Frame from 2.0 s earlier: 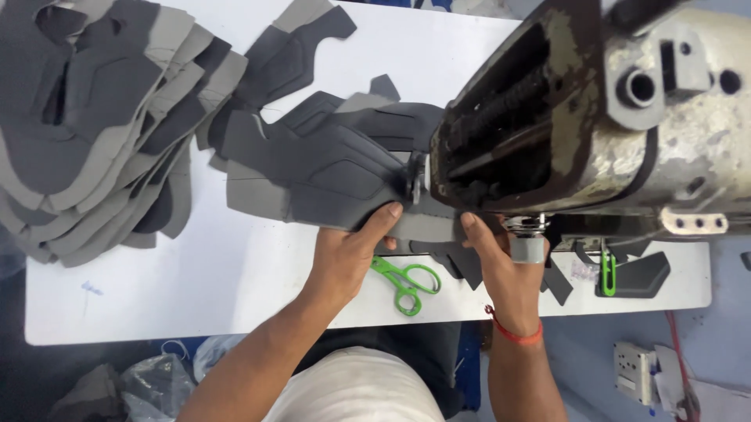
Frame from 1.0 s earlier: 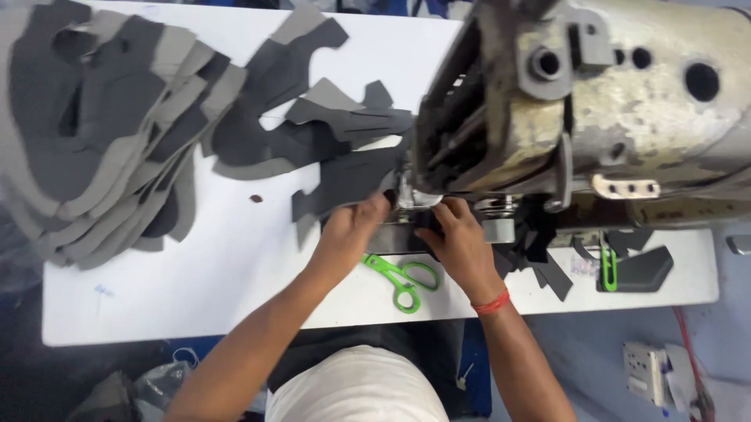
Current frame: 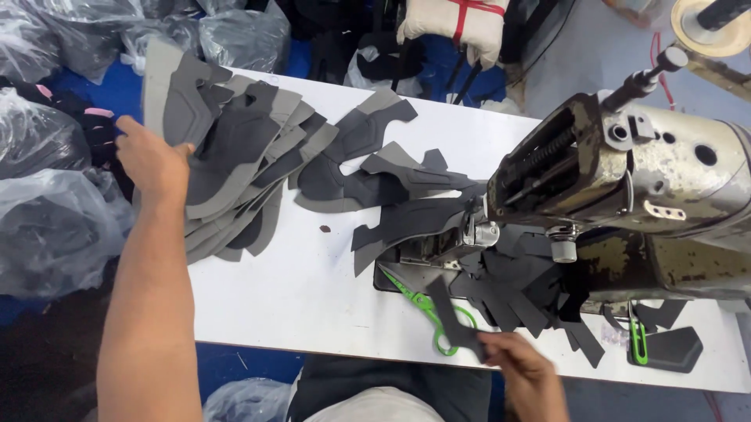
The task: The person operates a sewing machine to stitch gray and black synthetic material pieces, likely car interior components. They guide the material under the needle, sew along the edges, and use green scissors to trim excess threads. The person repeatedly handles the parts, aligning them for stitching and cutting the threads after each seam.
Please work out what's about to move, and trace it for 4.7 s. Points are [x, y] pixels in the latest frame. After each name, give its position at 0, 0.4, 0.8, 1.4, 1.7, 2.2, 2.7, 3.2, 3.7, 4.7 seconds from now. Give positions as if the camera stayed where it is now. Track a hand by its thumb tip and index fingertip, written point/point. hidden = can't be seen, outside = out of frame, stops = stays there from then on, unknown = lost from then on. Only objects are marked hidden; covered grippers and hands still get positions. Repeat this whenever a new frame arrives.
gray and black shoe upper panel: [217, 129] [193, 188] [441, 300] [441, 300] [441, 292] [441, 290] [442, 289] [446, 294] stops
small black angled strip: [453, 321] [350, 374] [431, 347] [555, 306] [403, 315] [405, 305] [403, 305] [394, 303] stops
left hand: [188, 143]/[133, 129] [164, 206]/[145, 186] [383, 338]/[384, 321] [403, 316]/[399, 293] [391, 311]/[403, 300] [395, 316]/[399, 301] [412, 327]/[409, 313] [404, 321]/[406, 304] [408, 317]/[401, 303] [404, 324]/[401, 310]
right hand: [496, 353]/[484, 338] [380, 381]/[374, 378] [482, 356]/[477, 339] [555, 351]/[572, 332] [430, 348]/[429, 327] [428, 344]/[427, 323] [425, 344]/[425, 322] [451, 339]/[442, 314] [435, 340]/[436, 312] [433, 339]/[435, 316]

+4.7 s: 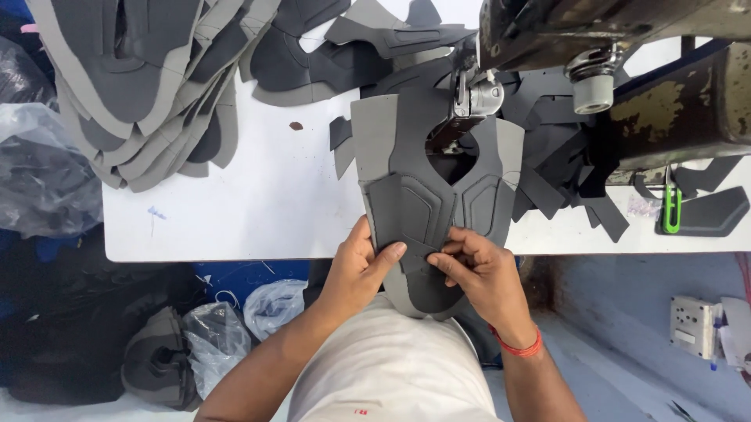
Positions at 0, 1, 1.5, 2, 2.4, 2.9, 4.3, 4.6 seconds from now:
small black angled strip: [391, 225] [388, 230] [378, 226] stops
left hand: [401, 246]/[397, 230] [404, 253]/[402, 225] [410, 254]/[409, 245] stops
right hand: [437, 257]/[439, 231] [435, 259]/[440, 235] [503, 238]/[517, 220] [477, 257]/[491, 229] [476, 256]/[490, 227] [477, 257]/[492, 228] [484, 259]/[497, 228] [483, 257]/[497, 225]

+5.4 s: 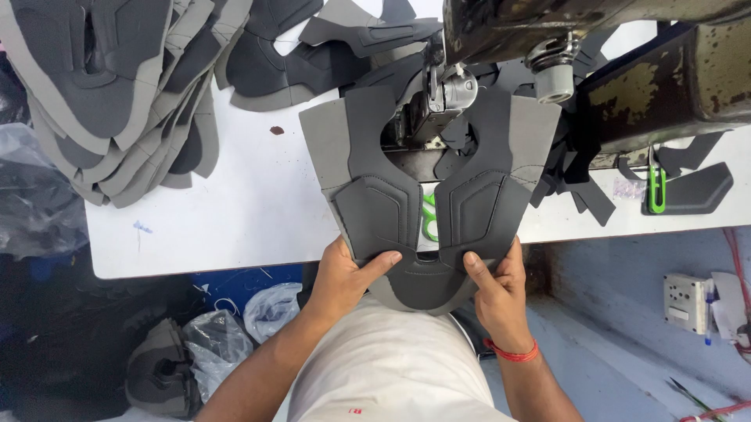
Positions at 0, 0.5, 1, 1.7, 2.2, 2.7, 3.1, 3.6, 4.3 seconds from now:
gray and black shoe upper panel: [428, 209] [426, 208] [425, 208] [426, 208] [422, 211] [424, 209] [486, 216] [498, 221] [490, 220]
small black angled strip: [360, 227] [361, 227] [361, 228] [361, 227] [363, 229] [374, 243] [433, 260] [454, 257] [453, 254]
left hand: [395, 256]/[391, 244] [395, 253]/[392, 240] [395, 254]/[391, 239] [396, 254]/[390, 245] [397, 258]/[394, 252] [406, 269]/[406, 256] [451, 292]/[445, 262] [478, 245]/[451, 230] [464, 228]/[438, 234]
right hand: [470, 255]/[484, 221] [474, 251]/[483, 218] [495, 242]/[485, 215] [497, 241]/[484, 215] [488, 238]/[497, 214] [429, 268]/[432, 243] [477, 288]/[484, 275] [490, 287]/[499, 273] [492, 282]/[502, 268]

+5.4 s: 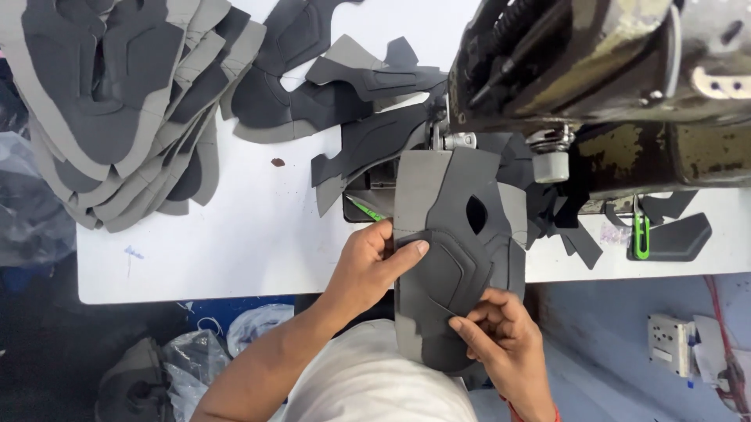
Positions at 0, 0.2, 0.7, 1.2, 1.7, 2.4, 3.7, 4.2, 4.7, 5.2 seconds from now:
gray and black shoe upper panel: [458, 256] [460, 258] [453, 242] [452, 223] [448, 195] [448, 178] [444, 153] [443, 139] [431, 151] [428, 152]
small black angled strip: [419, 287] [419, 291] [420, 274] [423, 248] [423, 216] [423, 201] [423, 172] [429, 155] stops
left hand: [422, 246]/[425, 245] [419, 246]/[423, 247] [422, 233]/[417, 237] [423, 201]/[417, 212] [423, 160]/[415, 175] [423, 146]/[409, 151] [412, 171]/[397, 132] [415, 150]/[403, 110] [416, 135]/[429, 122] [430, 120]/[442, 113]
right hand: [461, 321]/[476, 296] [464, 324]/[480, 301] [461, 307]/[474, 283] [463, 282]/[477, 252] [463, 247]/[479, 212] [461, 227]/[490, 170] [465, 192]/[486, 159] [464, 178]/[477, 156] [451, 182]/[466, 176] [448, 181]/[460, 180]

